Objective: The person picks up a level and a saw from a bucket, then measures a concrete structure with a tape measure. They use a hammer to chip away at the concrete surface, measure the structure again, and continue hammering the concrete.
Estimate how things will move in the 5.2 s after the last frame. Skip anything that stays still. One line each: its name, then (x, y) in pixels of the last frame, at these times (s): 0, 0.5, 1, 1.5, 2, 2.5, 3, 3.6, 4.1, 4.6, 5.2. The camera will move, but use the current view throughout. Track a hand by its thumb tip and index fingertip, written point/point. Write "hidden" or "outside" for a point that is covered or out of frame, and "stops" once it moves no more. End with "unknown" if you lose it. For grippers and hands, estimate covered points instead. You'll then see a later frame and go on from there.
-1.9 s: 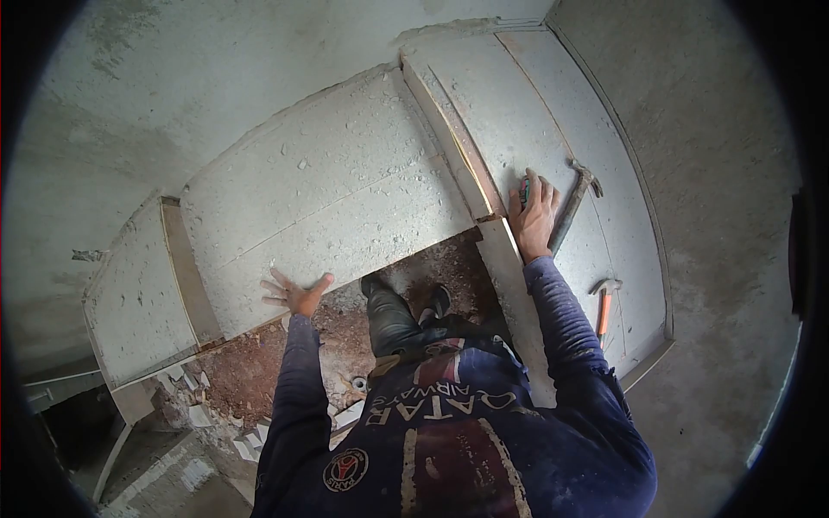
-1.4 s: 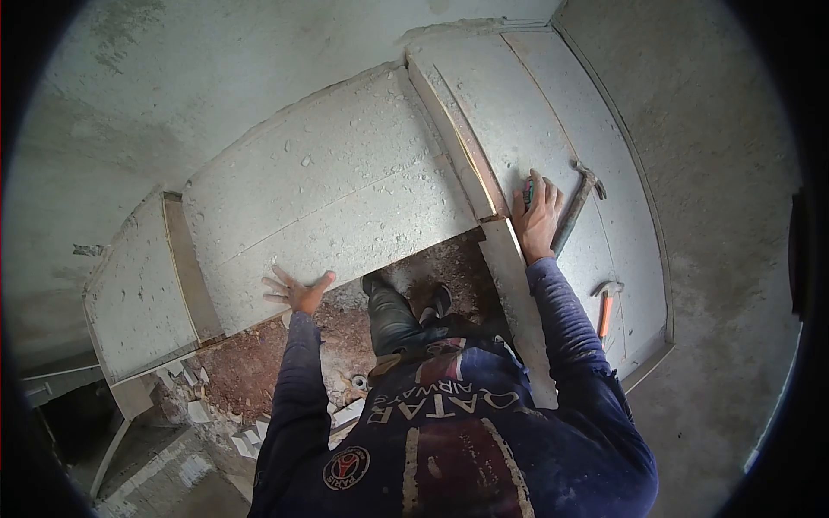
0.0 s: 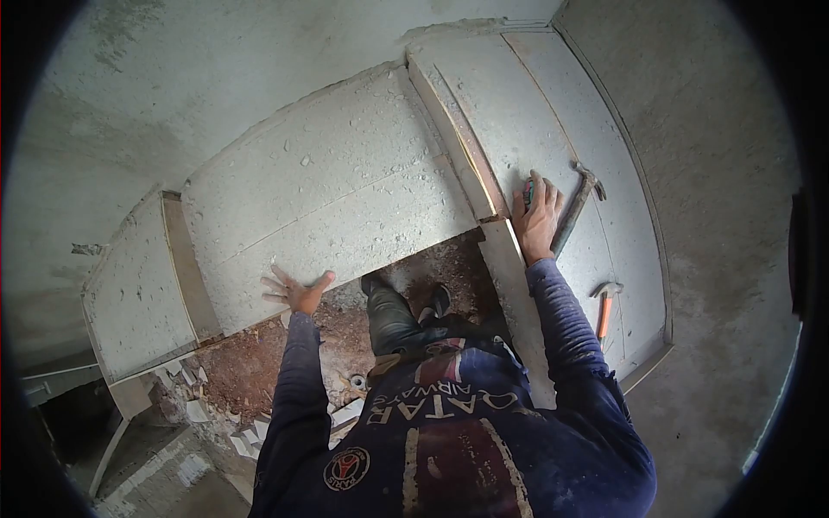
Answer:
pink and green tape measure: (528, 193) (477, 174) (289, 236) (275, 228) stops
large claw hammer with black grip: (575, 208) (575, 208) (575, 208) (576, 211) (639, 126) (507, 49) (599, 120) (513, 44) (564, 102) (571, 112) (512, 51)
left hand: (332, 276)/(270, 268) (324, 271)/(316, 266) (305, 230)/(294, 227) (317, 112)/(312, 88) unknown
right hand: (519, 194)/(536, 171) (461, 183)/(474, 150) (471, 204)/(478, 206) (557, 217)/(561, 226) (626, 128)/(622, 127) (491, 44)/(487, 47) (586, 84)/(580, 88) (537, 68)/(532, 75) (551, 68)/(546, 83) (561, 78)/(557, 88) (504, 52)/(507, 65)

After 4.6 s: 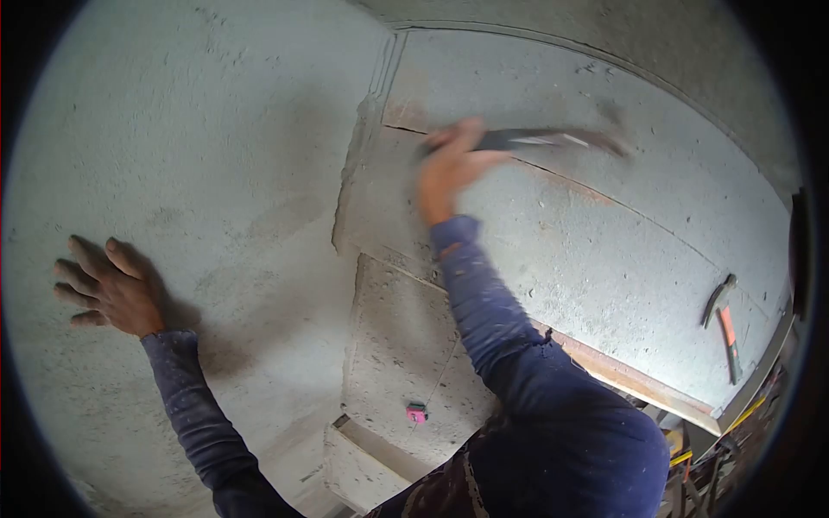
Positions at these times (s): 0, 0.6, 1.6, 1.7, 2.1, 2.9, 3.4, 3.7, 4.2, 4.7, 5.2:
large claw hammer with black grip: (531, 139) (411, 145) (486, 148) (366, 177) (437, 154) (562, 109) (569, 108) (394, 147) (397, 139) (392, 143) (387, 148)
right hand: (472, 128)/(487, 128) (400, 167)/(421, 163) (410, 161)/(420, 163) (357, 211)/(367, 206) (389, 179)/(408, 174) (491, 123)/(497, 121) (477, 125)/(487, 124) (383, 190)/(393, 188) (386, 180)/(392, 175) (383, 181)/(392, 178) (375, 181)/(381, 177)

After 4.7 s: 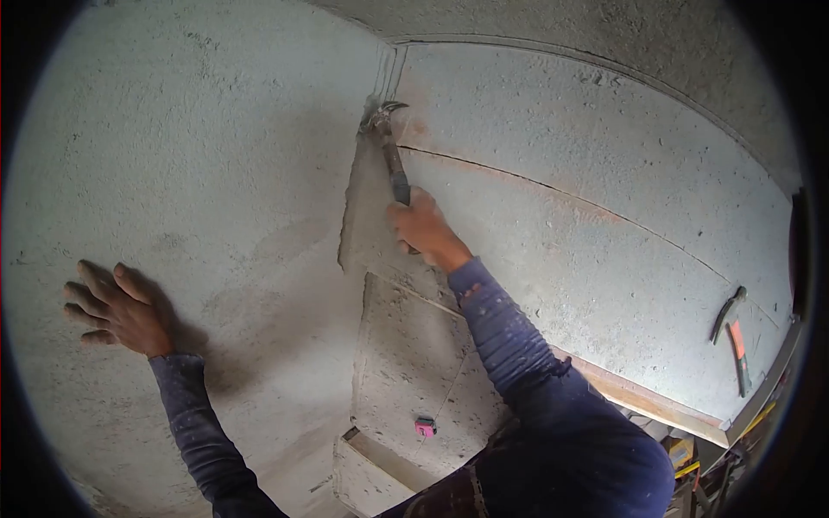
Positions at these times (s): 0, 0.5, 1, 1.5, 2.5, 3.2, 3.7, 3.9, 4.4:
large claw hammer with black grip: (394, 164) (391, 169) (383, 160) (485, 139) (591, 167) (402, 197) (388, 177) (535, 109) (551, 120)
right hand: (386, 202)/(396, 198) (379, 202)/(385, 198) (396, 173)/(410, 167) (476, 129)/(474, 134) (511, 128)/(521, 129) (400, 241)/(411, 234) (383, 221)/(390, 214) (468, 144)/(477, 141) (487, 146)/(492, 148)

